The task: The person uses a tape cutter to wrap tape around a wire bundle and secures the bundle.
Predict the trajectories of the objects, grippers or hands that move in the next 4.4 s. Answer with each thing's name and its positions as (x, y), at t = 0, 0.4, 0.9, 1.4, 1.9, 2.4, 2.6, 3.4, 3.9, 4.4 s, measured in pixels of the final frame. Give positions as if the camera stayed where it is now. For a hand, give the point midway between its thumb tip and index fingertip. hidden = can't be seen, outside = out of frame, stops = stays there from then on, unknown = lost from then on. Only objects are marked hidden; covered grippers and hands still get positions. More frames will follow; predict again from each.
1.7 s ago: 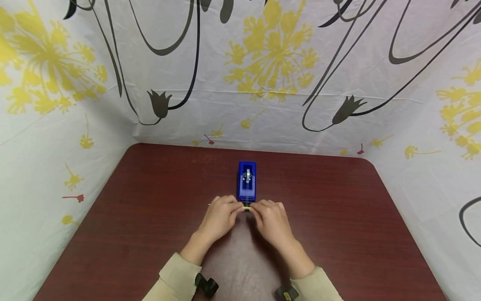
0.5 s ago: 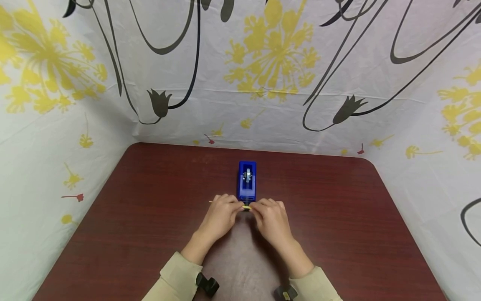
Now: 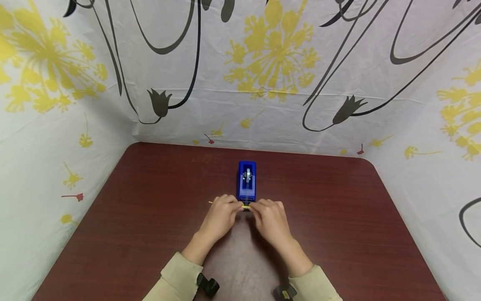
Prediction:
left hand: (248, 206) (248, 207) (247, 207) (246, 206) (243, 204) (237, 204) (236, 204) (244, 204) stops

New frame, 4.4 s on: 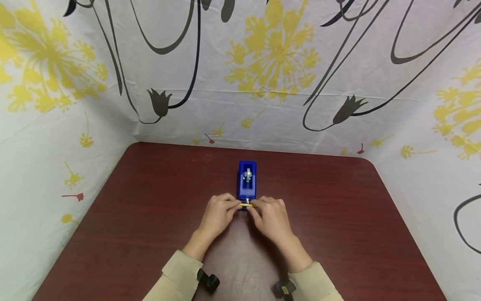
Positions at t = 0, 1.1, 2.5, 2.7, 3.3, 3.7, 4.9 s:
left hand: (246, 204) (247, 202) (247, 199) (249, 195) (253, 195) stops

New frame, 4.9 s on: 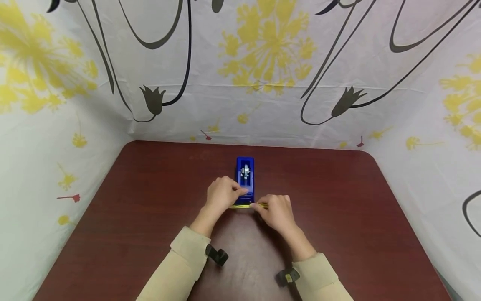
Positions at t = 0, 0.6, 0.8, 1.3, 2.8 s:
left hand: (251, 192) (247, 191) (246, 195) (248, 204) (249, 203)

